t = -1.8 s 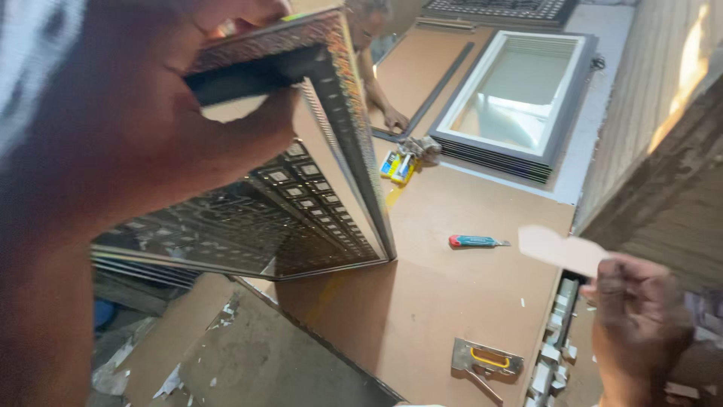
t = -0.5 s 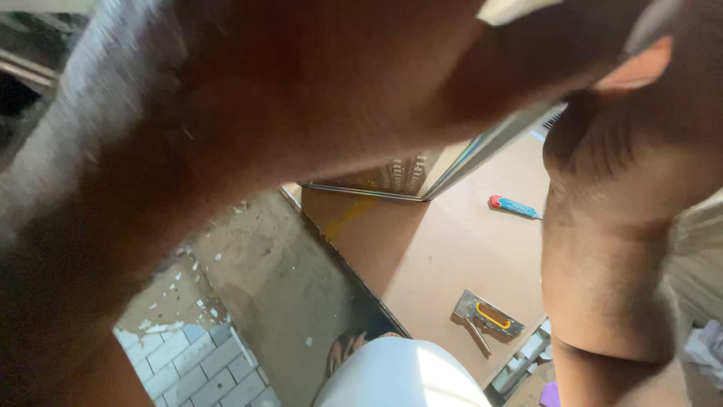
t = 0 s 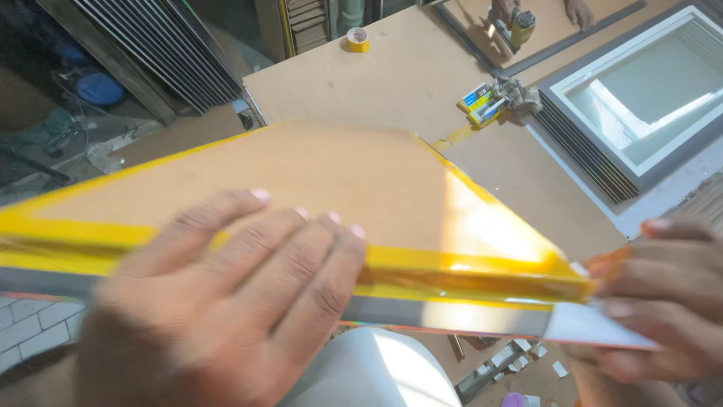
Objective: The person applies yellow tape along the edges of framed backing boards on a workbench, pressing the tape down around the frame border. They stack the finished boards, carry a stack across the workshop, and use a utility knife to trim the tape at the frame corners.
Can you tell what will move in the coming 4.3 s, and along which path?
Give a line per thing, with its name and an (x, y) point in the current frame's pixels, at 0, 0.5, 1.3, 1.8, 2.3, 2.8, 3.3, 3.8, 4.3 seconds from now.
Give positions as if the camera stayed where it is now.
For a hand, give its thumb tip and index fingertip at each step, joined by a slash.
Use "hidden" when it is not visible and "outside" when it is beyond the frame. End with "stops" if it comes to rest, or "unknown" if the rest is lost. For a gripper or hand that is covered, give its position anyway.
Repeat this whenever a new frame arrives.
yellow-taped picture frame: (339, 203) (330, 190) (314, 211) (317, 213) (317, 196) (292, 173) (95, 182) outside outside
white corner protector: (593, 326) (411, 291) (408, 287) (407, 281) (396, 282) hidden hidden hidden hidden
metal and yellow hand stapler: (474, 343) (474, 343) (438, 329) (425, 316) (454, 310) hidden hidden hidden hidden
left hand: (319, 297)/(349, 230) (377, 301)/(397, 282) (402, 299)/(399, 284) (400, 295)/(402, 281) (306, 239)/(277, 227) (237, 218)/(250, 215) outside/(35, 232) outside outside
right hand: (568, 321)/(599, 296) (414, 306)/(411, 296) (426, 323)/(439, 320) (405, 300)/(420, 311) (415, 298)/(440, 292) (381, 217)/(380, 221) (181, 188)/(194, 192) outside outside

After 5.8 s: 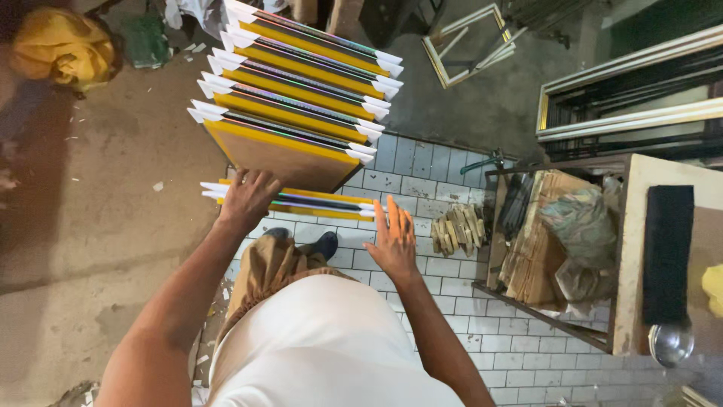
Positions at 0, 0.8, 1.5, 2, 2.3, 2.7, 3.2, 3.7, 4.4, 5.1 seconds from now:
yellow-taped picture frame: (296, 207) (237, 225) (264, 153) (269, 119) (203, 130) stops
yellow-taped picture frame: (296, 196) (262, 211) (266, 152) (268, 105) (205, 82) stops
bunch of four yellow-taped frames: (311, 57) (311, 57) (299, 63) (284, 60) (280, 90) (282, 128) (282, 113) (296, 89) (307, 31) (302, 14)
pair of yellow-taped frames: (285, 138) (285, 138) (285, 138) (262, 111) (218, 58) stops
left hand: (269, 207)/(281, 180) (214, 216)/(229, 199) (265, 172)/(269, 106) (285, 145)/(279, 87) (196, 28)/(173, 14) (180, 13)/(212, 46) (201, 10)/(215, 24) outside/(226, 9) outside outside
right hand: (367, 246)/(379, 207) (309, 236)/(312, 217) (341, 85)/(358, 60) (325, 50)/(352, 16) (309, 69)/(334, 34) (356, 85)/(367, 83) (353, 76)/(337, 83) (362, 62)/(347, 66) (375, 18)/(352, 31) (351, 98)/(338, 115)

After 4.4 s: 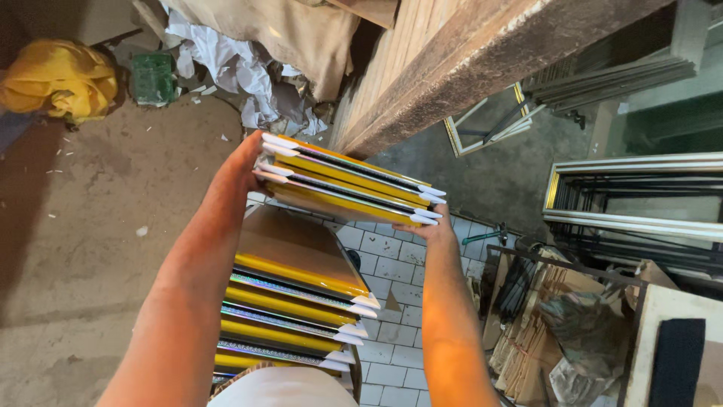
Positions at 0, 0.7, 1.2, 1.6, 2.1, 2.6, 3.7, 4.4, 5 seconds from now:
bunch of four yellow-taped frames: (288, 300) (288, 300) (275, 292) (279, 277) (278, 287) (313, 274) (336, 234) (334, 242) (334, 242)
pair of yellow-taped frames: (277, 347) (277, 347) (277, 347) (277, 347) (277, 347) (277, 347) (277, 347) (277, 347) (266, 327)
left hand: (275, 114)/(296, 135) (231, 150)/(232, 151) (216, 231)/(231, 245) (226, 228)/(235, 236) (222, 234)/(231, 249) (253, 230)/(263, 243) (259, 181)/(288, 194) (201, 248)/(195, 264) (192, 273)/(206, 288)
right hand: (428, 180)/(400, 183) (388, 254)/(369, 259) (367, 272)/(347, 276) (364, 275)/(357, 272) (362, 280)/(352, 284) (390, 261)/(381, 262) (413, 232)/(390, 230) (374, 291)/(367, 299) (346, 303)/(329, 306)

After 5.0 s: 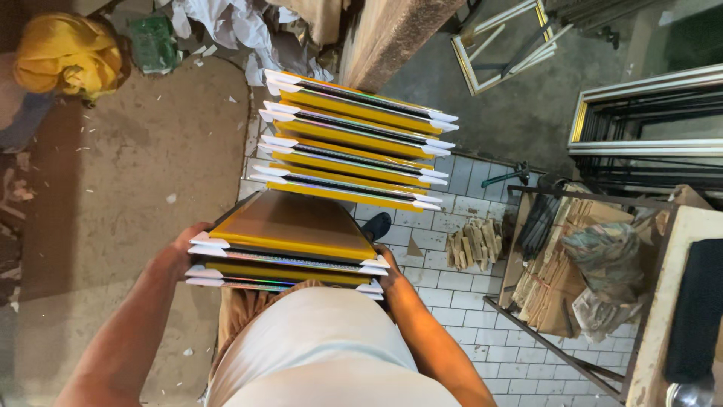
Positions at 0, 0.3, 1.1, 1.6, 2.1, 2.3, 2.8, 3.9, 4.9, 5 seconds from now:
yellow-taped picture frame: (277, 286) (290, 285) (330, 245) (323, 241) (332, 244) (335, 243) (329, 240) hidden hidden hidden
yellow-taped picture frame: (282, 276) (296, 274) (331, 234) (324, 229) (334, 232) (336, 230) (330, 227) hidden hidden hidden
pair of yellow-taped frames: (290, 249) (303, 251) (339, 215) (337, 205) (337, 205) (337, 205) (337, 205) hidden hidden hidden
left hand: (218, 216)/(234, 230) (230, 220)/(240, 231) (273, 182)/(289, 191) (235, 208)/(249, 191) (287, 225)/(256, 180) (290, 227)/(256, 181) (277, 255)/(251, 239) outside outside outside
right hand: (367, 238)/(350, 242) (377, 241)/(367, 244) (413, 204)/(394, 208) (409, 249)/(409, 228) (389, 249)/(407, 234) (393, 250)/(410, 234) (380, 282)/(393, 266) (1, 277)/(12, 252) unknown

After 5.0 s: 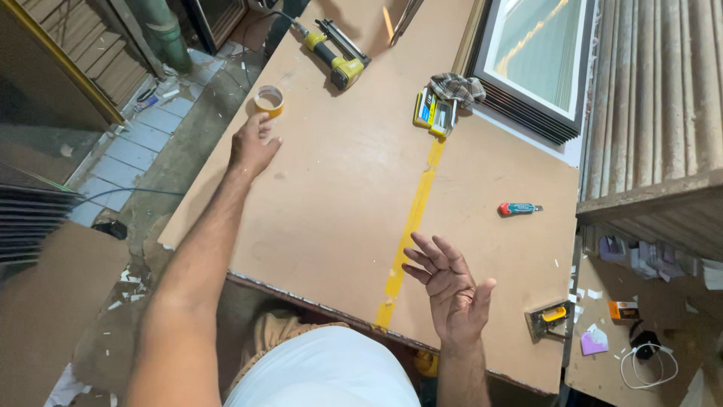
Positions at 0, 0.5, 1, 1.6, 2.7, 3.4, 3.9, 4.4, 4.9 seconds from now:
roll of yellow tape: (268, 102) (267, 96) (342, 155) (273, 212) hidden (206, 155) (211, 178) (229, 204) (353, 332)
black frame with untaped backing board: (403, 20) (403, 20) (403, 20) (288, 10) (399, 262) (427, 216) (373, 239) (380, 242) (405, 271)
left hand: (289, 134)/(269, 105) (295, 85)/(289, 69) (340, 130)/(334, 109) (265, 167)/(272, 168) (159, 142)/(169, 134) (275, 128)/(264, 124) (287, 161)/(267, 167) (264, 191)/(250, 190) (399, 342)/(389, 339)
right hand: (496, 285)/(437, 241) (443, 164)/(404, 161) (340, 118)/(350, 89) (351, 71)/(388, 14) (545, 341)/(586, 324) (557, 320)/(552, 317) (508, 311)/(517, 312) (498, 295)/(516, 293) (503, 317)/(507, 299)

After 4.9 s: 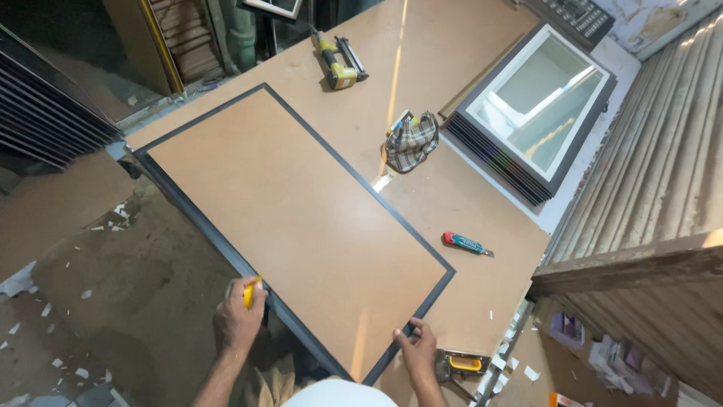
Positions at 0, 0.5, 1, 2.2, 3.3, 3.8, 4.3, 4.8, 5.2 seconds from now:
roll of yellow tape: (250, 293) (267, 358) (307, 372) (368, 391) (409, 391) outside outside outside outside
black frame with untaped backing board: (299, 226) (327, 258) stops
left hand: (258, 282)/(252, 278) (267, 351)/(268, 345) (309, 362)/(309, 361) (396, 372)/(385, 352) (401, 401)/(405, 378) outside/(391, 366) outside/(386, 383) outside/(360, 397) outside
right hand: (394, 326)/(409, 314) (449, 281)/(481, 258) (430, 273)/(439, 234) (421, 331)/(427, 329) (430, 379)/(412, 368) (431, 353)/(433, 349) (440, 364)/(443, 360) (417, 371)/(417, 364) (323, 347)/(321, 345)

